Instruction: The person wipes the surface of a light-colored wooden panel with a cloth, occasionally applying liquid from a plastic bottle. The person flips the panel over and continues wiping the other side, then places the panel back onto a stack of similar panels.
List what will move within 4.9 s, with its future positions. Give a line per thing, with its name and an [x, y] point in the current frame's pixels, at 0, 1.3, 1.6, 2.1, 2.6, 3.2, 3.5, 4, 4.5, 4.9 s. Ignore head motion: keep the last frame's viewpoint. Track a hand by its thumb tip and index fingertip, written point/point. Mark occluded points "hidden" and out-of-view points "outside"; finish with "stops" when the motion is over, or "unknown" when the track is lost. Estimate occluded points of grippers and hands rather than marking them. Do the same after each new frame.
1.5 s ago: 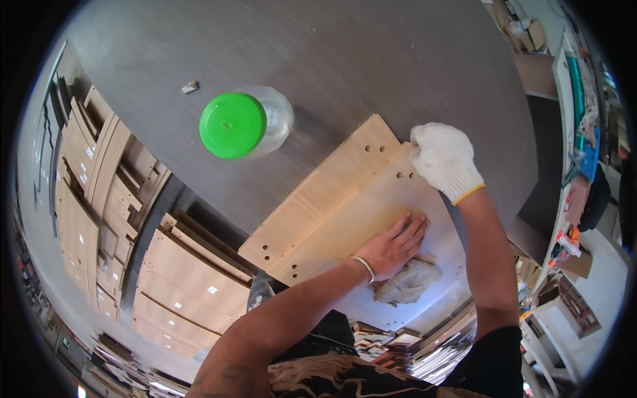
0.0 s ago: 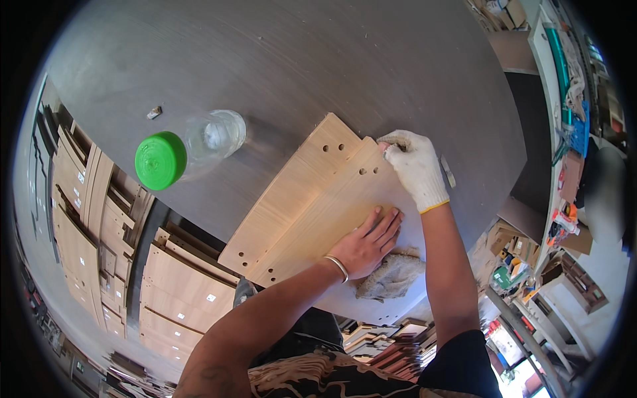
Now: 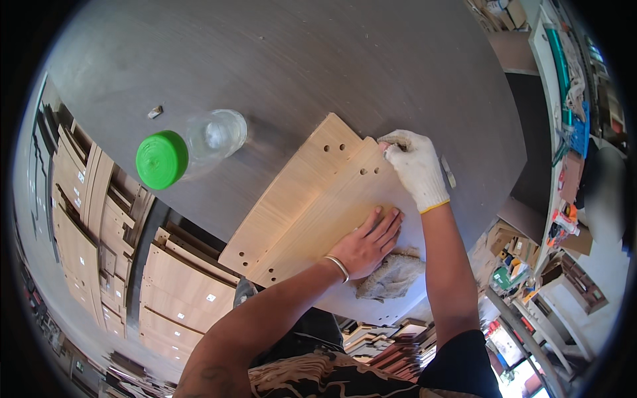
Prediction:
light wooden panel: [350, 237] [350, 237] [350, 237] [376, 317] [430, 212] [362, 219] [362, 219] [362, 247] stops
gray wiping cloth: [390, 276] [358, 298] [349, 315] [303, 353] [285, 350] [316, 354] [330, 354] [373, 337] [443, 242] [394, 292]
left hand: [384, 251]/[397, 228] [319, 298]/[349, 270] [321, 276]/[345, 262] [339, 338]/[357, 322] [517, 213]/[505, 173] [410, 171]/[416, 154] [388, 186]/[409, 158] [354, 226]/[374, 205] [332, 263]/[350, 238] [333, 268]/[349, 244]
right hand: [386, 147]/[383, 143] [337, 309]/[352, 297] [341, 324]/[348, 319] [309, 357]/[315, 354] [286, 356]/[295, 353] [323, 367]/[325, 357] [337, 365]/[338, 352] [360, 342]/[371, 336] [419, 250]/[439, 242] [384, 296]/[399, 286]

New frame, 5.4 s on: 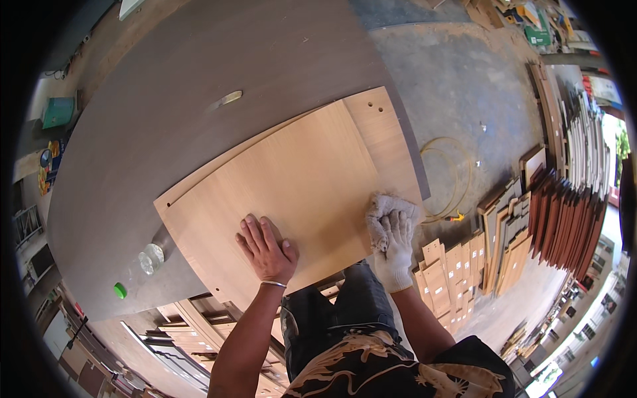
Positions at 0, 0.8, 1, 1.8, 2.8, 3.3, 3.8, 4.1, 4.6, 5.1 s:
gray wiping cloth: [390, 219] [399, 215] [346, 117] [198, 188] [177, 196] [185, 212] [179, 198] [345, 104] [311, 112] [348, 103]
left hand: [284, 240]/[261, 218] [288, 238]/[264, 215] [290, 237]/[267, 213] [304, 239]/[283, 215] [311, 236]/[291, 210] [309, 232]/[288, 209] [305, 233]/[283, 209] [306, 233]/[285, 209] [303, 236]/[282, 212] [297, 246]/[274, 223]
right hand: [374, 237]/[383, 213] [375, 222]/[391, 204] [317, 140]/[327, 117] [213, 203]/[203, 186] [193, 239]/[183, 227] [194, 223]/[182, 207] [188, 213]/[177, 197] [330, 124]/[323, 105] [293, 141]/[282, 118] [338, 130]/[329, 111]

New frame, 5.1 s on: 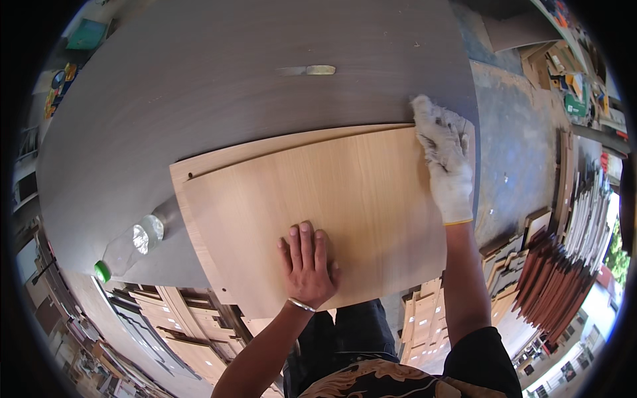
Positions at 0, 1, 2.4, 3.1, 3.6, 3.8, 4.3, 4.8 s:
gray wiping cloth: [440, 129] [358, 194] [353, 193] [424, 135] [366, 132] [348, 141] [242, 167] [256, 162]
clear plastic bottle with green cap: [131, 245] [131, 245] [138, 231] stops
left hand: [332, 261]/[315, 232] [236, 269]/[199, 256] [157, 223]/[139, 213] [284, 266]/[259, 243] [283, 268]/[258, 245] [285, 268]/[260, 245] [293, 268]/[270, 245] [306, 266]/[287, 241]
right hand: [419, 153]/[417, 129] [388, 209]/[368, 186] [384, 204]/[361, 183] [375, 142]/[380, 116] [363, 146]/[368, 114] [347, 153]/[346, 117] [248, 188]/[240, 162] [258, 190]/[234, 159]

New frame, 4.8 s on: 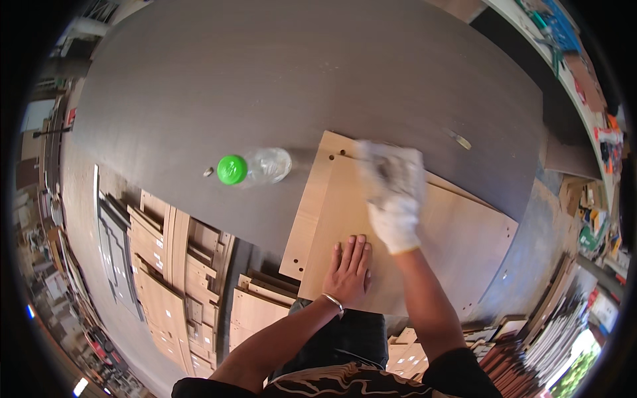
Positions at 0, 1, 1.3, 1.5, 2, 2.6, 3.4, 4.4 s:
gray wiping cloth: [391, 174] [317, 266] [315, 277] [305, 274] [423, 300] [327, 296] [357, 295] [454, 309]
left hand: [366, 271]/[364, 243] [411, 277]/[415, 254] [409, 278]/[410, 253] [414, 276]/[419, 253] [371, 239]/[381, 216] [367, 222]/[377, 192] [346, 213]/[363, 188] [345, 209]/[361, 183]
right hand: [376, 194]/[377, 162] [325, 273]/[308, 264] [326, 286]/[303, 279] [323, 280]/[306, 267] [412, 309]/[413, 297] [318, 309]/[318, 294] [349, 304]/[356, 291] [431, 306]/[450, 303]

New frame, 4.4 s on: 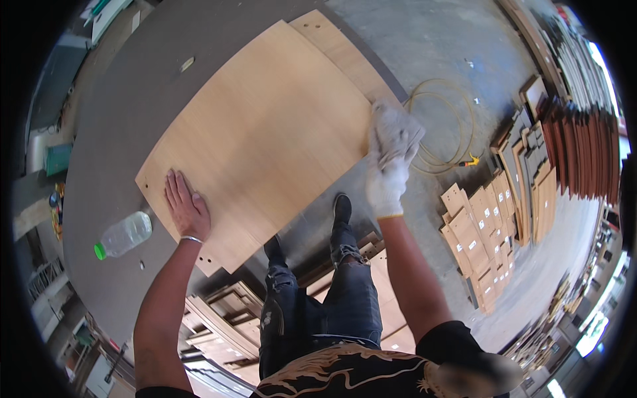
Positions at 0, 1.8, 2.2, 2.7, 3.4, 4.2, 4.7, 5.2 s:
gray wiping cloth: [395, 134] [236, 269] [236, 289] [315, 211] [226, 175] stops
small scraper knife: [185, 66] [185, 66] [185, 66] [185, 66] [185, 66] [271, 97] [349, 137] [394, 126]
left hand: [196, 192]/[178, 170] [203, 182]/[183, 163] [207, 179]/[186, 161] [196, 258]/[185, 244] [178, 242]/[167, 233] [215, 182]/[196, 157] [201, 176]/[186, 157] [197, 174]/[183, 154]
right hand: [368, 161]/[381, 135] [234, 292]/[228, 270] [241, 303]/[240, 290] [295, 236]/[304, 208] [278, 257]/[261, 242] [191, 65]/[193, 63] [350, 137]/[343, 131] [409, 133]/[402, 128]

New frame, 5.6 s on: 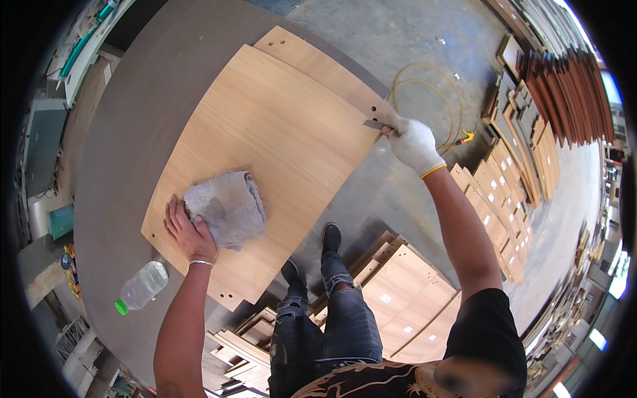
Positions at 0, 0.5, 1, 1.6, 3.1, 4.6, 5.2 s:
gray wiping cloth: [226, 208] [226, 208] [226, 208] [226, 208] [236, 197] [257, 282] [322, 212]
small scraper knife: [378, 126] [350, 164] [287, 250] [265, 298] hidden hidden hidden
left hand: [197, 215]/[179, 199] [201, 209]/[182, 192] [205, 197]/[187, 185] [206, 194]/[191, 183] [194, 207]/[190, 189] [205, 211]/[188, 192] [206, 204]/[188, 186]
right hand: [389, 128]/[382, 122] [361, 168]/[359, 165] [299, 257]/[299, 253] [274, 305]/[276, 302] [216, 232]/[208, 205] [262, 308]/[245, 294] [309, 251]/[299, 224]

